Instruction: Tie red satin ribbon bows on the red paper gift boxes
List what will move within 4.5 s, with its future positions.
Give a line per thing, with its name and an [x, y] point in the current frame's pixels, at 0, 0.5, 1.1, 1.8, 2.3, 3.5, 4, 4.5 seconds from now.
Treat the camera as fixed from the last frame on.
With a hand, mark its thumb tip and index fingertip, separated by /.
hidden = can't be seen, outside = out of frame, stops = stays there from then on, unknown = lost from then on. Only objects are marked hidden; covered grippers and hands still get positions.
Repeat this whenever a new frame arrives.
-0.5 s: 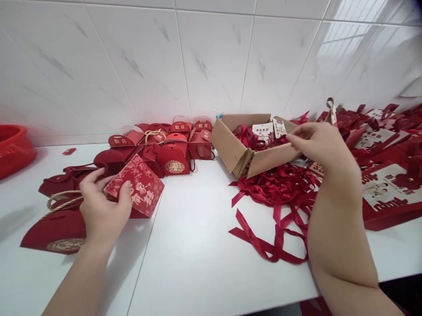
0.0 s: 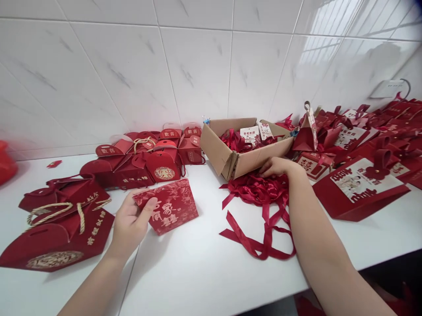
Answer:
red floral-patterned gift box: [168, 207] [177, 199] [196, 188] [199, 207] [193, 218] [197, 184] [198, 190] [196, 194]
short red ribbon strap: hidden hidden [274, 144] [216, 206] [213, 234] [287, 115] [248, 175] [206, 186]
long red satin ribbon: hidden hidden [293, 173] [255, 204] [260, 216] [230, 223] [199, 229] [199, 229]
left hand: [156, 197]/[150, 192] [163, 192]/[159, 188] [187, 176]/[182, 173] [203, 207]/[224, 197] [205, 220]/[208, 235] [207, 212]/[198, 218] [189, 178]/[191, 173] [189, 180]/[192, 181]
right hand: [262, 177]/[259, 176] [264, 180]/[262, 178] [288, 146]/[289, 143] [230, 209]/[222, 229] [219, 234]/[212, 251] [289, 111]/[290, 121] [254, 157]/[258, 153] [207, 188]/[200, 192]

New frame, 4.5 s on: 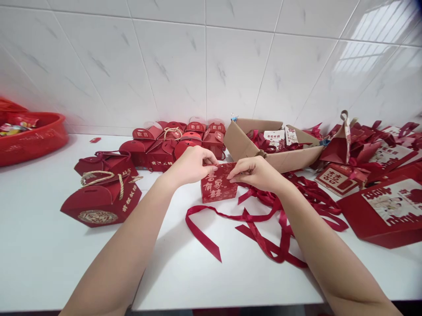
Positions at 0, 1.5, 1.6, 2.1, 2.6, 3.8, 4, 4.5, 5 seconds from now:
red floral-patterned gift box: [218, 183] [216, 189] [216, 189] [230, 190] [224, 180] [215, 194] [215, 194] [217, 190] [219, 191]
short red ribbon strap: [233, 176] [224, 175] [224, 174] [235, 170] [229, 162] [204, 162] [210, 167] [216, 159] [221, 165]
left hand: [218, 168]/[219, 170] [212, 176]/[220, 180] [211, 176]/[220, 181] [230, 179]/[223, 169] [210, 173]/[209, 164] [202, 145]/[212, 149] [207, 159]/[221, 161] [224, 162]/[230, 158] [229, 167]/[232, 172]
right hand: [234, 178]/[227, 181] [230, 174]/[228, 178] [229, 174]/[228, 177] [230, 171]/[236, 173] [229, 164]/[237, 165] [225, 181]/[226, 183] [229, 180]/[230, 183] [237, 178]/[238, 180] [237, 177]/[239, 181]

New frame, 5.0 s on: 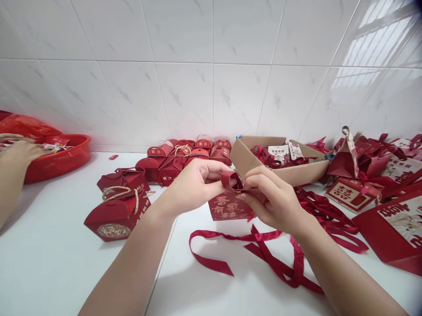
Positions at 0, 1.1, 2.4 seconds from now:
red floral-patterned gift box: [229, 205] [235, 192] [236, 188]
short red ribbon strap: [231, 181] [237, 193] [237, 179]
left hand: [238, 183]/[240, 188] [227, 185]/[238, 192] [233, 181]/[241, 181]
right hand: [246, 192]/[247, 196] [245, 188]/[243, 185] [248, 181]/[248, 183]

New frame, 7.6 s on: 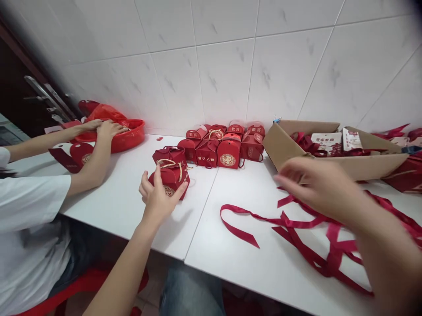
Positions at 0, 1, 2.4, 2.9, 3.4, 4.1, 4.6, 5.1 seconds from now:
red gift box with gold rope handles: [171, 180] [248, 181] [255, 183] [255, 183] [255, 183] [247, 184] [267, 199] [267, 199]
long red satin ribbon: [254, 215] [276, 218] [333, 150] [289, 151] [276, 158] [293, 169] [303, 183] [302, 186]
left hand: [184, 185]/[158, 167] [248, 175]/[239, 164] [297, 163]/[284, 174] [254, 141]/[244, 154] [272, 162]/[263, 170] [249, 184]/[246, 169] [272, 202]/[261, 183] [273, 197]/[266, 184]

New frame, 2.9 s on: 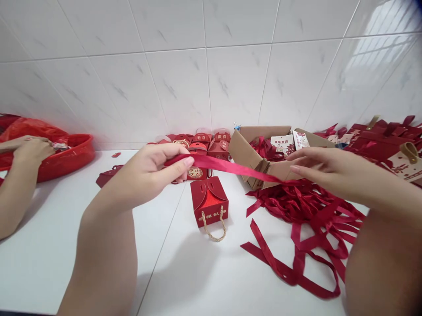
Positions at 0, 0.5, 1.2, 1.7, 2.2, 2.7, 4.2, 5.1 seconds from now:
red gift box with gold rope handles: [210, 201] [210, 201] [211, 203] [231, 217] [231, 218] [230, 217] [235, 217] [232, 218]
long red satin ribbon: [237, 169] [228, 177] [246, 186] [256, 200] [257, 203] [256, 202] [266, 189] [232, 196]
left hand: [198, 164]/[188, 180] [225, 181]/[219, 190] [209, 205]/[209, 185] [232, 223]/[225, 200] [233, 218]/[230, 199] [236, 211]/[234, 194] [229, 209]/[219, 198] [221, 210]/[220, 191]
right hand: [282, 168]/[279, 160] [221, 177]/[233, 188] [232, 175]/[252, 183] [242, 179]/[265, 186] [245, 190]/[268, 191] [245, 187]/[270, 194] [263, 163]/[265, 170] [234, 191]/[238, 200]

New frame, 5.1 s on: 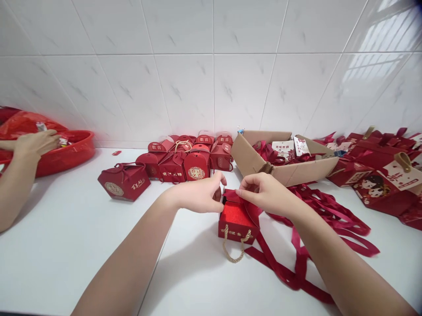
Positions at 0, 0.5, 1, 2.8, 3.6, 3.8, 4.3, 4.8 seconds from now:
long red satin ribbon: [239, 197] [234, 197] [216, 173] [226, 194] [233, 196] [232, 199] [211, 207] [218, 207]
left hand: [227, 210]/[225, 191] [227, 194]/[221, 194] [197, 150]/[199, 157] [158, 122]/[163, 130] [180, 136]/[171, 120] [174, 135]/[159, 123] [183, 130]/[171, 114] [238, 122]/[210, 113]
right hand: [241, 192]/[244, 201] [232, 196]/[239, 204] [260, 207]/[257, 193] [283, 180]/[280, 171] [295, 148]/[295, 144] [299, 143]/[306, 131] [285, 142]/[297, 141] [267, 139]/[260, 122]

